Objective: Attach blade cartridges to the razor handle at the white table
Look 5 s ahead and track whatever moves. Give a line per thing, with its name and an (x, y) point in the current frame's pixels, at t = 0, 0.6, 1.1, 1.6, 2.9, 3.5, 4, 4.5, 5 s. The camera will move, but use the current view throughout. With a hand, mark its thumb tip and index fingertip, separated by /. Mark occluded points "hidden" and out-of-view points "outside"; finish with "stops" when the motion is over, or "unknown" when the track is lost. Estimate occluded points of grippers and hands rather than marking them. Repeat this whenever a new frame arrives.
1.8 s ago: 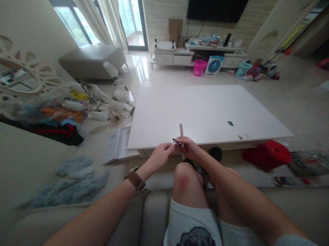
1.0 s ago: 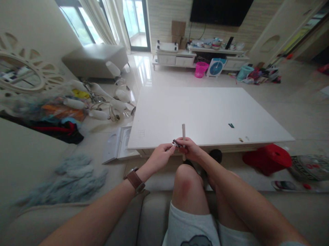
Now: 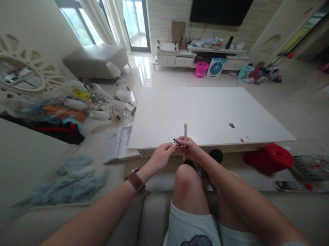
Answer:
silver razor with black head: (173, 146) (174, 145) (174, 145) (173, 145) (172, 146) (168, 148) (167, 149) stops
beige razor handle: (186, 133) (186, 132) (187, 132) (188, 132) (189, 131) (188, 133) (185, 139) (187, 134) (187, 133)
left hand: (177, 144)/(174, 154) (178, 145)/(174, 154) (178, 145)/(174, 154) (176, 145)/(176, 153) (177, 146)/(176, 150) (174, 145)/(172, 145) (172, 149)/(172, 149) (171, 144)/(170, 146) (175, 144)/(175, 144)
right hand: (177, 141)/(178, 144) (177, 141)/(178, 144) (178, 141)/(180, 144) (179, 142)/(178, 145) (180, 139)/(177, 139) (175, 145)/(175, 142) (172, 146)/(171, 144) (176, 138)/(176, 141) (174, 140)/(175, 143)

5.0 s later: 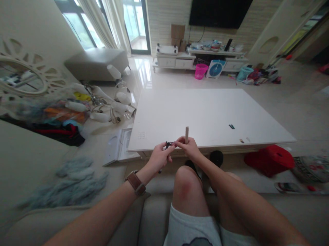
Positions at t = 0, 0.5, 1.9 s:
silver razor with black head: (165, 151) (168, 150) (174, 136)
beige razor handle: (187, 135) (184, 138) (184, 121)
left hand: (175, 145)/(175, 146) (176, 154)/(176, 149) (174, 151)/(173, 150)
right hand: (174, 142)/(175, 145) (173, 147)/(172, 145) (178, 128)/(179, 128)

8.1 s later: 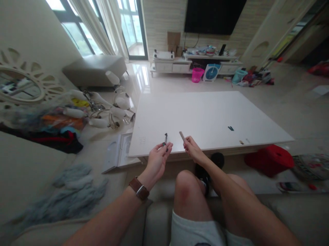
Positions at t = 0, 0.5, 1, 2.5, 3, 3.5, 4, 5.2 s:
beige razor handle: (182, 137) (175, 144) (177, 147) (181, 144) (179, 145) (179, 143) (177, 152) (183, 146)
green blade cartridge: (165, 145) (167, 146) (170, 149) (172, 150) (172, 150) (169, 148) (172, 152) (174, 149)
left hand: (167, 146)/(164, 144) (169, 150)/(168, 146) (174, 150)/(168, 147) (175, 152)/(166, 150) (174, 153)/(166, 151) (173, 151)/(169, 146) (173, 150)/(169, 150) (175, 153)/(174, 151)
right hand: (183, 140)/(184, 144) (180, 147)/(177, 150) (182, 149)/(181, 151) (184, 148)/(183, 150) (184, 148)/(182, 150) (184, 146)/(184, 150) (174, 158)/(175, 156) (184, 149)/(184, 154)

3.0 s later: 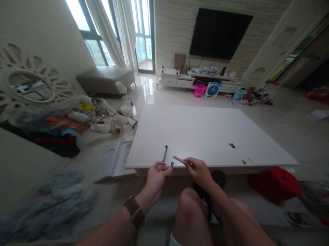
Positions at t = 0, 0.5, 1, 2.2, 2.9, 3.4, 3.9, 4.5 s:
beige razor handle: (179, 160) (180, 158) (177, 167) (183, 162) (180, 162) (178, 160) (181, 157) (183, 162)
green blade cartridge: (172, 165) (169, 163) (172, 166) (174, 164) (174, 165) (173, 164) (173, 164) (178, 170)
left hand: (174, 168)/(166, 165) (173, 166)/(170, 160) (173, 165)/(169, 164) (176, 168)/(174, 166) (175, 169)/(174, 167) (175, 169)/(173, 167) (175, 169)/(173, 167) (180, 174)/(179, 171)
right hand: (184, 163)/(183, 166) (185, 161)/(184, 165) (173, 174)/(175, 171) (185, 165)/(185, 170) (183, 165)/(179, 165) (182, 163)/(182, 168) (184, 162)/(184, 168) (180, 167)/(178, 166)

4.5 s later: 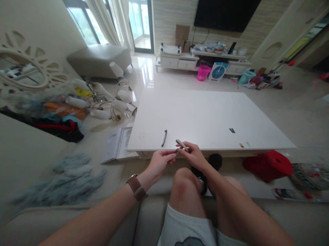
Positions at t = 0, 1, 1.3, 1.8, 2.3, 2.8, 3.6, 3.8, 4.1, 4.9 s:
beige razor handle: (181, 144) (179, 147) (179, 148) (173, 148) (172, 150) (179, 144) (177, 146) (177, 147) (182, 140) (187, 138)
left hand: (178, 154)/(177, 152) (173, 151)/(169, 149) (174, 153)/(171, 149) (172, 154)/(169, 147) (170, 153)/(166, 147) stops
right hand: (179, 149)/(176, 148) (174, 154)/(177, 156) (174, 154)/(176, 156) (175, 150)/(176, 158) (177, 150)/(181, 156) (182, 146)/(185, 152) (180, 147)/(183, 153) (180, 148)/(182, 155) (184, 143)/(186, 150) (188, 141)/(188, 147)

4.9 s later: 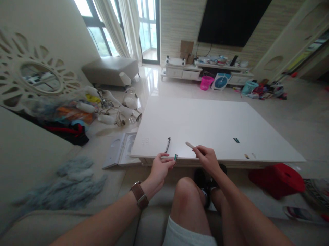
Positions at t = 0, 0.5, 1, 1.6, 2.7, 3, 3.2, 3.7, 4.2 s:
beige razor handle: (191, 146) (181, 152) (178, 155) (177, 157) (178, 159) stops
right hand: (192, 150)/(191, 156) (184, 155)/(185, 161) (182, 157)/(183, 163) (181, 159)/(182, 164) (178, 164)/(176, 163) stops

